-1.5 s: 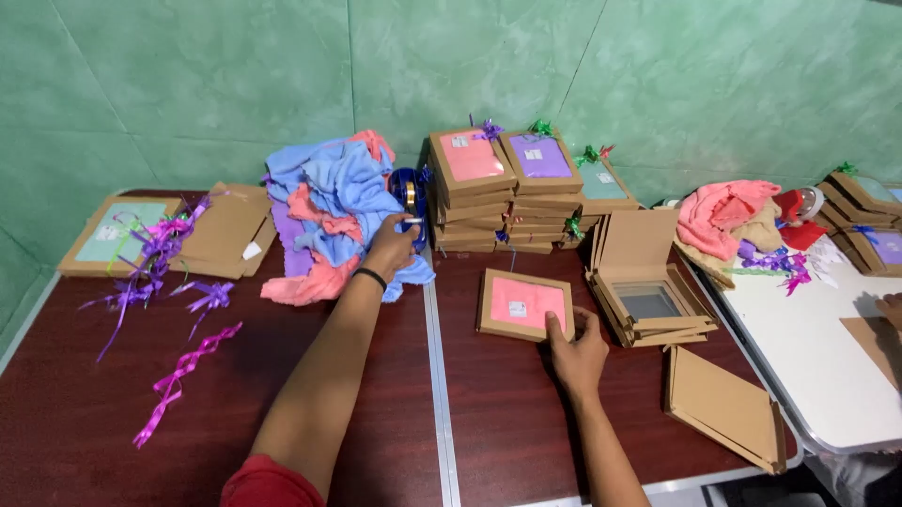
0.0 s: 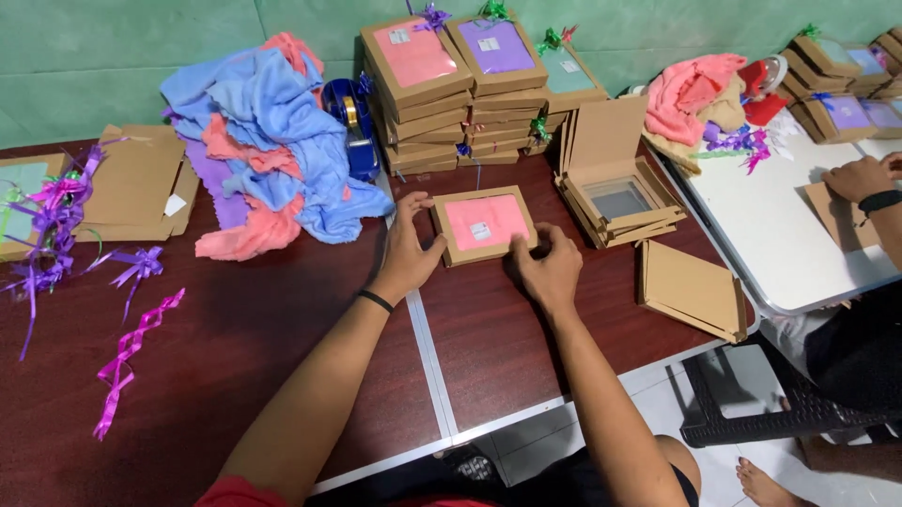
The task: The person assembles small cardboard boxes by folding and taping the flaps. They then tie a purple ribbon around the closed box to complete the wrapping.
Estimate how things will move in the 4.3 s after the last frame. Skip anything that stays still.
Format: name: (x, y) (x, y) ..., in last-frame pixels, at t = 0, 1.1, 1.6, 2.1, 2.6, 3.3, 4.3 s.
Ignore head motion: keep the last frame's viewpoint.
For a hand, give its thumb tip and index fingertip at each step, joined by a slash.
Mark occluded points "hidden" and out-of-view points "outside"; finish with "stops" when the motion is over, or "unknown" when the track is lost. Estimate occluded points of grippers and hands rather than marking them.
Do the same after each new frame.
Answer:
cardboard window box with pink cloth, no bow: (483, 224) (486, 214) (507, 223) (519, 245) (512, 242) (515, 228) (513, 221)
left hand: (440, 238)/(424, 196) (456, 249)/(452, 209) (480, 225)/(467, 189) (530, 227)/(538, 190) (531, 229)/(549, 188) (534, 218)/(547, 180) (528, 209)/(534, 203)
right hand: (516, 236)/(536, 227) (496, 262)/(501, 236) (533, 238)/(539, 224) (554, 227)/(553, 210) (551, 217)/(563, 190) (541, 197)/(548, 180) (575, 192)/(570, 185)

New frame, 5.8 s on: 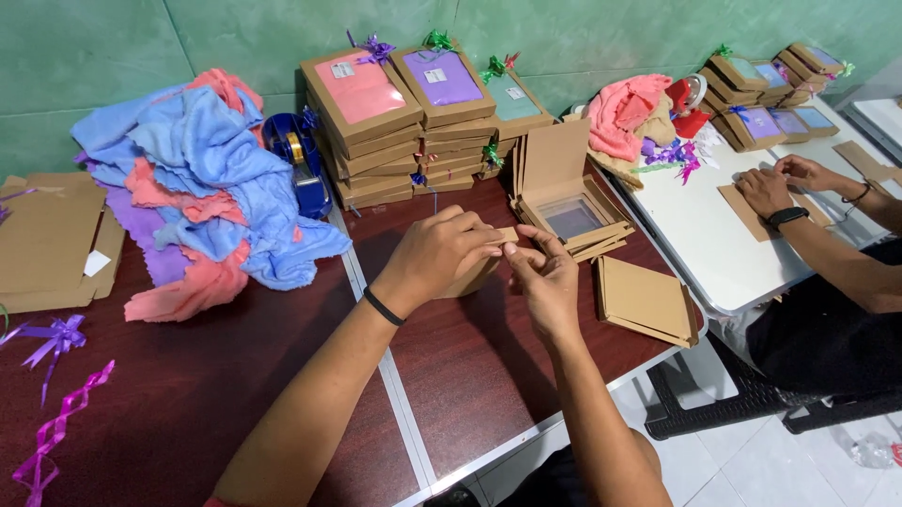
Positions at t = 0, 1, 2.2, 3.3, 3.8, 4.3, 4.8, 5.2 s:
cardboard window box with pink cloth, no bow: (476, 259) (456, 255) (496, 263) (523, 245) (509, 254) (507, 245) (529, 250) (534, 248)
left hand: (498, 250)/(497, 241) (445, 250)/(444, 221) (504, 244)/(494, 191) (485, 201)/(470, 163) (481, 201)/(488, 174) (468, 209)/(461, 194) (491, 223)/(491, 186) (487, 239)/(447, 133)
right hand: (505, 249)/(518, 233) (502, 243)/(499, 230) (533, 243)/(542, 230) (598, 243)/(610, 214) (598, 238)/(589, 224) (593, 246)/(597, 211) (598, 266)/(591, 242) (607, 299)/(607, 278)

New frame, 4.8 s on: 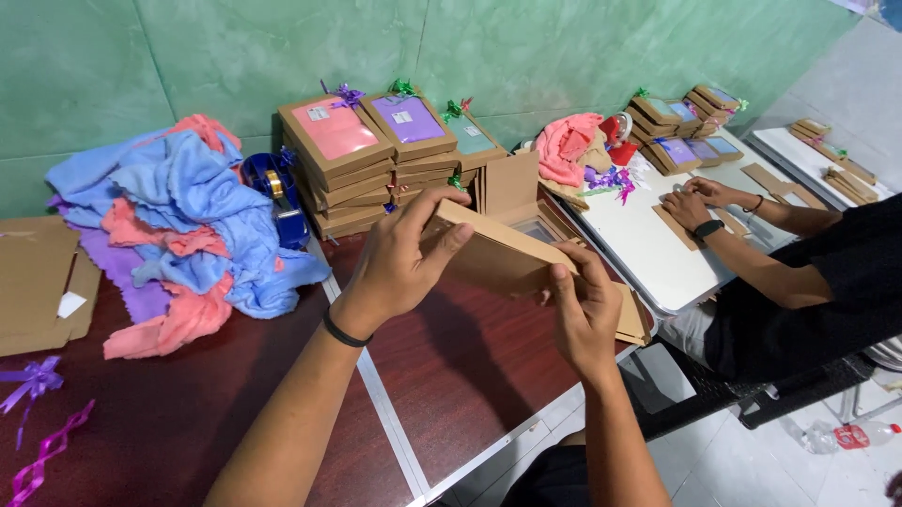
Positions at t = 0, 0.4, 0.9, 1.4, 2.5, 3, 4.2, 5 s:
cardboard window box with pink cloth, no bow: (500, 252) (504, 245) (496, 266) (436, 285) (430, 292) stops
left hand: (468, 229)/(466, 200) (468, 239)/(426, 159) (485, 273)/(461, 211) (429, 294)/(404, 253) (289, 204)/(293, 208) (295, 199)/(291, 197) (320, 237)/(321, 242) (458, 361)/(464, 350)
right hand: (557, 264)/(550, 244) (568, 288)/(566, 270) (530, 330)/(534, 307) (465, 319)/(469, 300) (462, 319)/(463, 299) (461, 320)/(463, 299) (464, 322)/(463, 299) (458, 361)/(458, 341)

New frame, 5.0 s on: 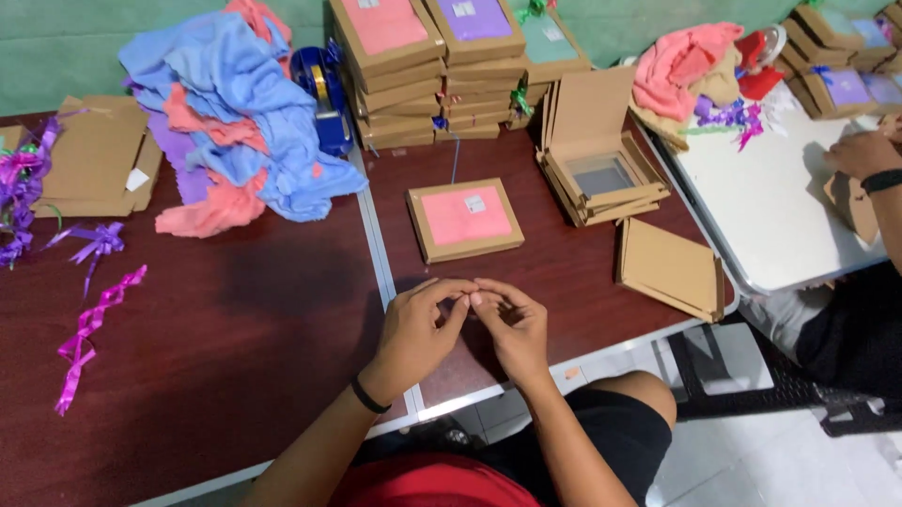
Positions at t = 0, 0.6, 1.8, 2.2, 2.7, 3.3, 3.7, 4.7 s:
cardboard window box with pink cloth, no bow: (465, 220) (465, 220) (466, 217) (501, 218) (501, 212) (506, 212) (505, 207) (481, 205)
small piece of clear tape: (469, 293) (471, 306) (517, 281) (550, 268) (520, 222) (507, 219) (506, 218) hidden
left hand: (465, 298)/(475, 288) (469, 321)/(478, 284) (461, 272)/(472, 222) (478, 227)/(489, 209) (486, 230)/(495, 205) (491, 227)/(493, 204) (491, 219)/(499, 206) (454, 216)/(464, 188)
right hand: (469, 298)/(475, 278) (478, 304)/(469, 302) (518, 290)/(523, 280) (552, 274)/(554, 262) (521, 226)/(523, 218) (508, 216)/(535, 217) (504, 215)/(531, 215) (493, 203)/(494, 180)

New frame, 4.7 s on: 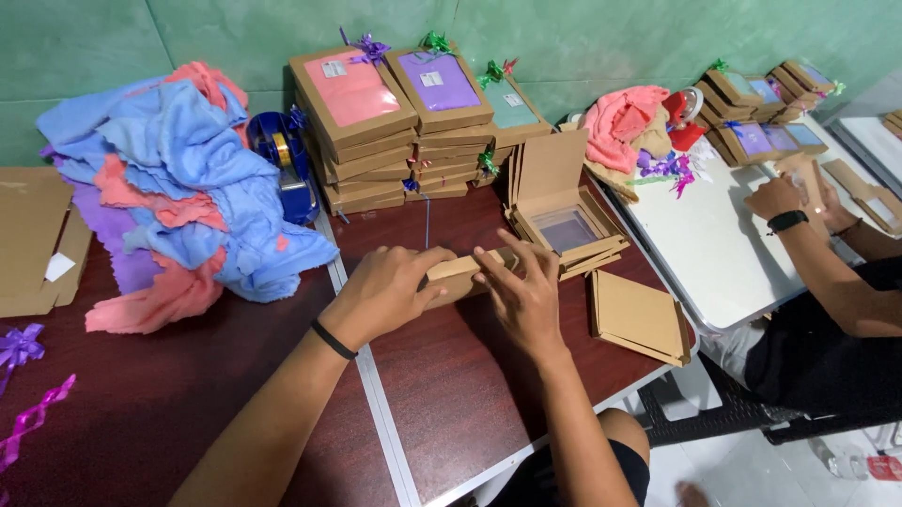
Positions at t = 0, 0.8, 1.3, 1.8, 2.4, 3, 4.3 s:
cardboard window box with pink cloth, no bow: (465, 276) (483, 263) (465, 291) (474, 268) stops
left hand: (441, 291)/(449, 262) (477, 259)/(477, 213) (466, 260)/(457, 217) (454, 289)/(461, 242) (285, 177)/(281, 170) (292, 181)/(295, 167) (299, 200)/(304, 191)
right hand: (477, 272)/(477, 251) (512, 260)/(524, 230) (491, 264)/(526, 229) (485, 287)/(505, 236) (468, 305)/(454, 285) (448, 316)/(447, 288) (452, 315)/(450, 286)

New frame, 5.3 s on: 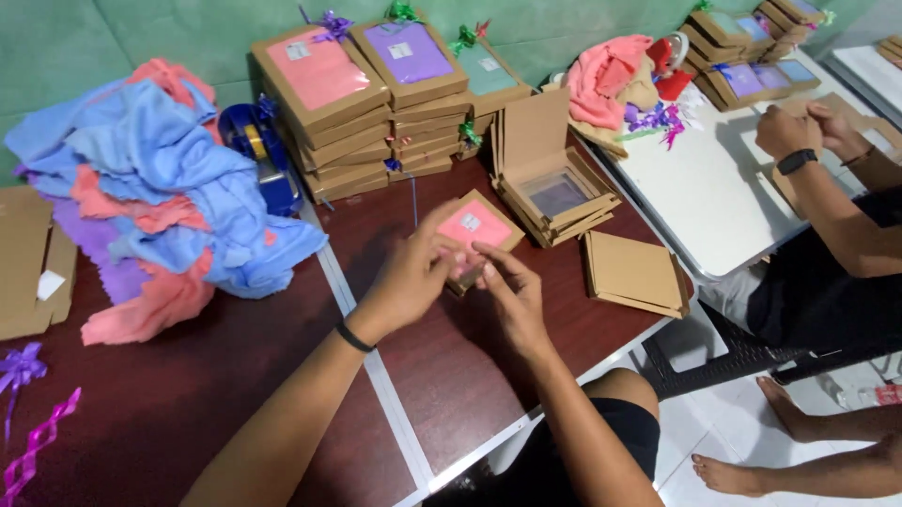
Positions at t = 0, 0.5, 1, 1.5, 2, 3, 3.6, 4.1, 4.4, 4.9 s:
cardboard window box with pink cloth, no bow: (472, 238) (472, 238) (461, 228) (447, 216) (456, 224) stops
small piece of clear tape: (469, 262) (515, 281) (504, 293) (466, 269) (436, 235) (432, 241) (432, 235) hidden hidden hidden
left hand: (457, 258)/(459, 204) (485, 303)/(472, 248) (457, 266)/(443, 231) (423, 233)/(429, 217) (418, 230)/(424, 211) (422, 237)/(431, 218) (419, 236)/(431, 218) (421, 235)/(423, 201) (422, 242)/(425, 214) (422, 255)/(425, 216)
right hand: (483, 265)/(475, 244) (521, 277)/(519, 270) (511, 281)/(511, 276) (468, 268)/(468, 246) (443, 236)/(447, 202) (440, 240)/(458, 199) (438, 237)/(454, 203) (446, 236)/(435, 223) stops

